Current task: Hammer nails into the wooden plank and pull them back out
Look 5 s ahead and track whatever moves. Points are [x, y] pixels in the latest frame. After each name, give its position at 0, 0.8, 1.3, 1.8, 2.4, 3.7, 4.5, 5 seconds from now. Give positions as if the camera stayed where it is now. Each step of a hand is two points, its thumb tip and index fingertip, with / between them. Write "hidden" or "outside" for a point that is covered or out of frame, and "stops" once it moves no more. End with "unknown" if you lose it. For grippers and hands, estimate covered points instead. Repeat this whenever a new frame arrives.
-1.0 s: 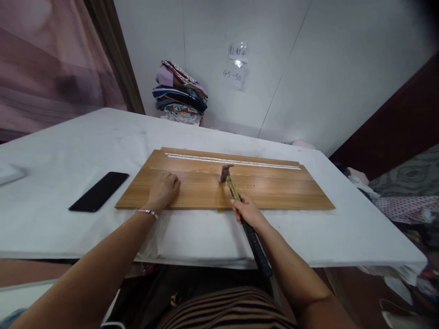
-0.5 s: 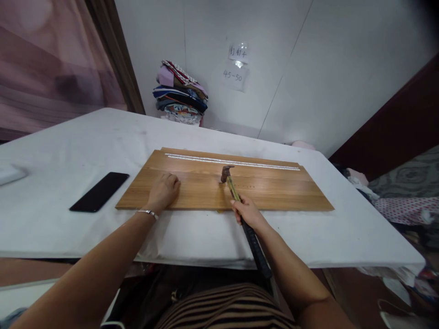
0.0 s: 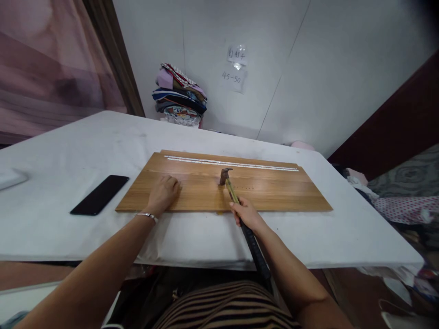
claw hammer with yellow and black handle: [241, 216] [205, 203] [197, 213] [203, 211] stops
left hand: [180, 183]/[178, 189] [218, 167]/[215, 177] [221, 184]/[214, 190] [224, 182]/[219, 187] stops
right hand: [227, 202]/[233, 208] [202, 202]/[201, 189] [278, 180]/[279, 180] stops

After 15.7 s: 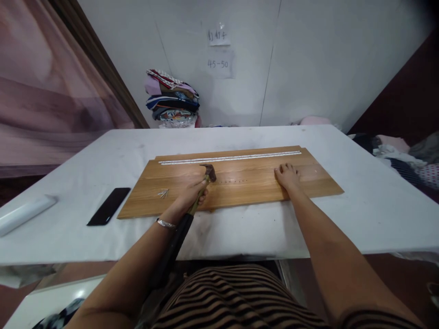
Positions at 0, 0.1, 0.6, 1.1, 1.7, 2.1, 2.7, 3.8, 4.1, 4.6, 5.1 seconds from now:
claw hammer with yellow and black handle: [190, 213] [190, 213] [191, 213] [190, 213] [190, 212] [190, 212] [190, 212] [190, 212] [190, 212] [189, 210] [215, 191]
left hand: [210, 179]/[208, 184] [210, 179]/[208, 184] [211, 179]/[208, 184] [210, 179]/[208, 184] [210, 180]/[207, 185] [210, 180]/[207, 184] [209, 180]/[208, 184] [208, 179]/[207, 184] [210, 179]/[208, 184] [209, 176]/[207, 181] [218, 157]/[215, 161]
right hand: [278, 169]/[279, 170] [277, 169]/[279, 170] [277, 169]/[278, 170] [278, 169]/[279, 170] [277, 169]/[279, 170] [277, 169]/[279, 170] [278, 169]/[279, 169] [277, 169]/[279, 170] [278, 169]/[279, 170] [278, 169]/[279, 169] [227, 180]/[226, 182]

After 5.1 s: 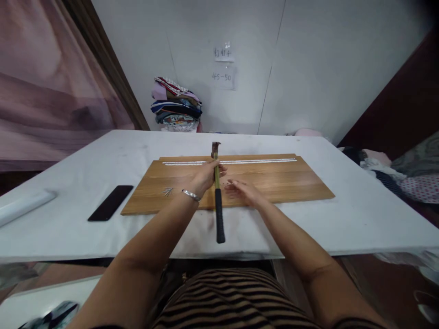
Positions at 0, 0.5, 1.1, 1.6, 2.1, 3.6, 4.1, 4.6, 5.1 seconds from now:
claw hammer with yellow and black handle: [218, 190] [246, 208] [232, 208] stops
left hand: [222, 158]/[220, 162] [202, 180]/[201, 183] [165, 190]/[171, 190] [168, 191]/[175, 192] [167, 191]/[171, 192] [198, 188]/[198, 189] [199, 189]/[202, 192] [201, 189]/[204, 192] [197, 188]/[200, 191]
right hand: [230, 179]/[229, 182] [231, 191]/[234, 190] [218, 192]/[223, 191] [216, 194]/[223, 194] [217, 195]/[223, 196] [217, 194]/[222, 193] stops

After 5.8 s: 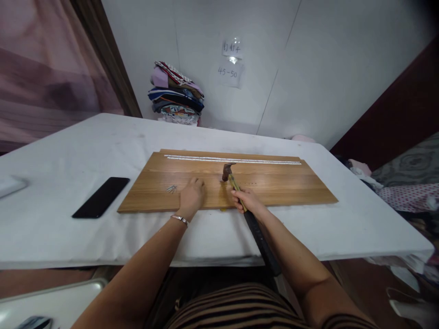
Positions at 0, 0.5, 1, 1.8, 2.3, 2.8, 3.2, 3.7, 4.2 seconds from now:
left hand: [202, 185]/[204, 186] [208, 188]/[206, 193] [208, 188]/[207, 192] [208, 189]/[207, 192] [207, 189]/[206, 193] [207, 189]/[206, 192] [206, 189]/[206, 193] [191, 183]/[193, 180] [199, 185]/[201, 186]

